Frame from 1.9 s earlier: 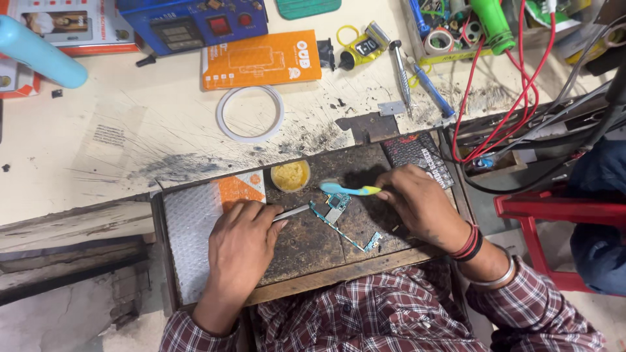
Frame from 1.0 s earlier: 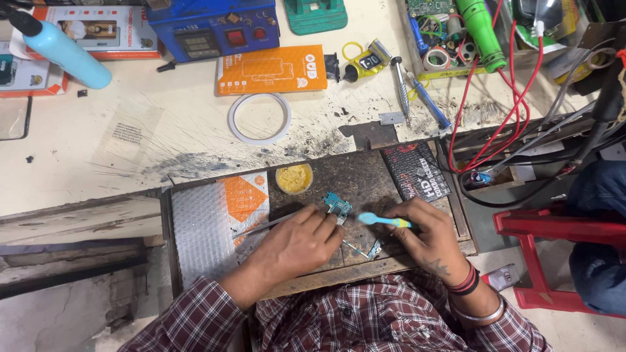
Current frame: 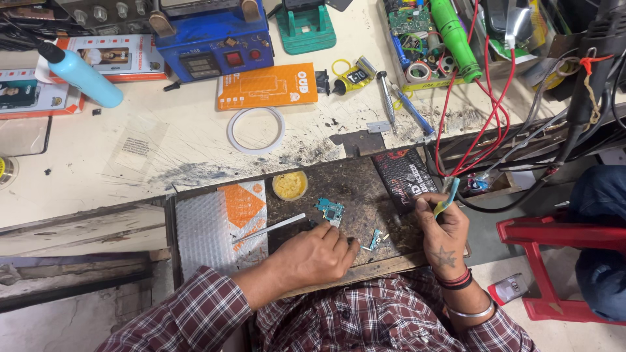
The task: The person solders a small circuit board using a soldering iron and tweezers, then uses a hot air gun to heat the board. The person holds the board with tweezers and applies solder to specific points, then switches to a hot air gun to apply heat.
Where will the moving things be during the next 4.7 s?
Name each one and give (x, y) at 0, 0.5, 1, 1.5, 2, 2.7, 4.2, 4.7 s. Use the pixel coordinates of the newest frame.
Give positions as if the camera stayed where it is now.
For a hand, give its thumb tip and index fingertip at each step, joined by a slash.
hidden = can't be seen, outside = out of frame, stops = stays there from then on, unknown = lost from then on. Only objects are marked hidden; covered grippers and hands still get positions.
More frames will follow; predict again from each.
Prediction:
blue and yellow toothbrush: (444, 203) (446, 202) (450, 205) (442, 204) (395, 226) (378, 219) (371, 197) (366, 205)
small teal circuit board: (331, 212) (326, 215) (348, 253) (352, 242) (343, 228) (342, 228) stops
left hand: (340, 248)/(353, 238) (350, 255)/(352, 239) (340, 232)/(352, 204) (341, 262)/(354, 232) (338, 250)/(344, 205) (338, 249)/(339, 202) (336, 246)/(333, 195) (336, 246)/(332, 192)
right hand: (420, 204)/(419, 201) (421, 204)/(419, 199) (425, 204)/(423, 200) (419, 205)/(417, 200) (406, 209)/(421, 225) (399, 196)/(410, 205) (381, 182)/(393, 189) (380, 182)/(393, 188)

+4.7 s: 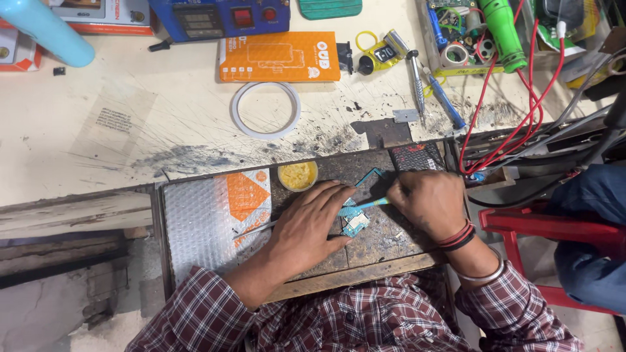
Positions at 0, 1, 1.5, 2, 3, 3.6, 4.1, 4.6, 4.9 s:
blue and yellow toothbrush: (381, 201) (394, 192) (392, 201) (388, 210) (414, 192) stops
black hot air gun: (619, 110) (619, 110) (619, 110) (619, 110) (619, 110) outside stops
right hand: (397, 177)/(410, 185) (405, 177)/(418, 188) (403, 182)/(417, 193) (403, 188)/(414, 194) (502, 169)/(513, 153) outside outside/(610, 92) outside (574, 135)/(568, 127)

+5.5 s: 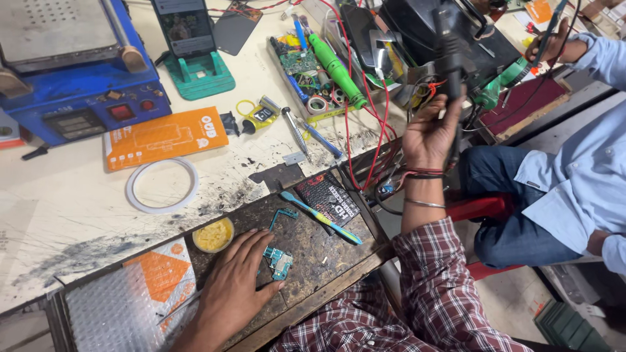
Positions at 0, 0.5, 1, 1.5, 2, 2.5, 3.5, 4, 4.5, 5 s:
black hot air gun: (453, 73) (425, 181) (370, 230) (354, 215) (344, 196) stops
left hand: (281, 285)/(267, 230) (279, 283)/(265, 233) (280, 281)/(260, 233) (279, 281)/(260, 232) (270, 276)/(259, 233) (263, 274)/(257, 233) (266, 272)/(256, 234) (272, 276)/(257, 234) stops
right hand: (476, 89)/(458, 82) (470, 201)/(448, 171) (384, 238)/(386, 214) (362, 210)/(366, 199) (349, 187)/(354, 178) (357, 187)/(358, 181) stops

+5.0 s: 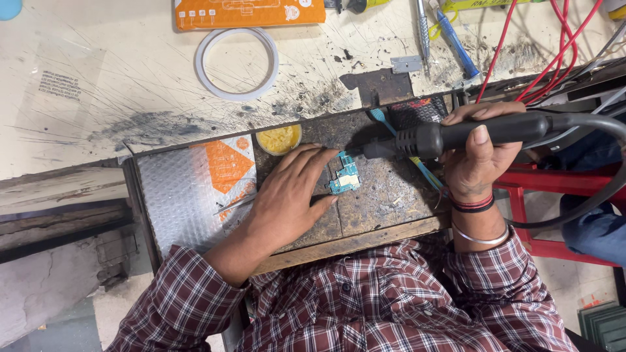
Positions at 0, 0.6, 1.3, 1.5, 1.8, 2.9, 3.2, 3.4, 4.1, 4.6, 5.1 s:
black hot air gun: (456, 136) (453, 136) (447, 134) stops
left hand: (334, 201)/(329, 149) (334, 201)/(329, 148) (334, 198)/(329, 146) (333, 198)/(327, 145) (334, 197)/(326, 144) (283, 135)/(276, 106) outside outside outside outside outside
right hand: (480, 129)/(485, 117) (476, 130)/(481, 117) (471, 124)/(475, 112) (473, 124)/(477, 109) (471, 125)/(476, 109) (467, 125)/(470, 110) stops

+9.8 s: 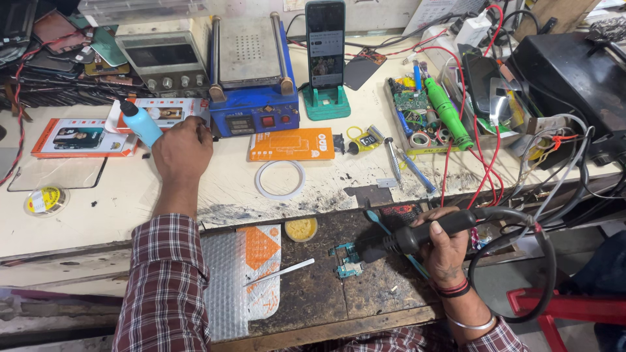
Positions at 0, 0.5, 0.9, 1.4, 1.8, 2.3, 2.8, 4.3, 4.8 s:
right hand: (434, 224)/(434, 217) (434, 226)/(434, 217) (434, 226)/(434, 217) (434, 224)/(434, 217) (434, 226)/(433, 218) (435, 227)/(434, 219) (435, 225)/(435, 216) (442, 235)/(443, 227) (441, 234)/(442, 226)

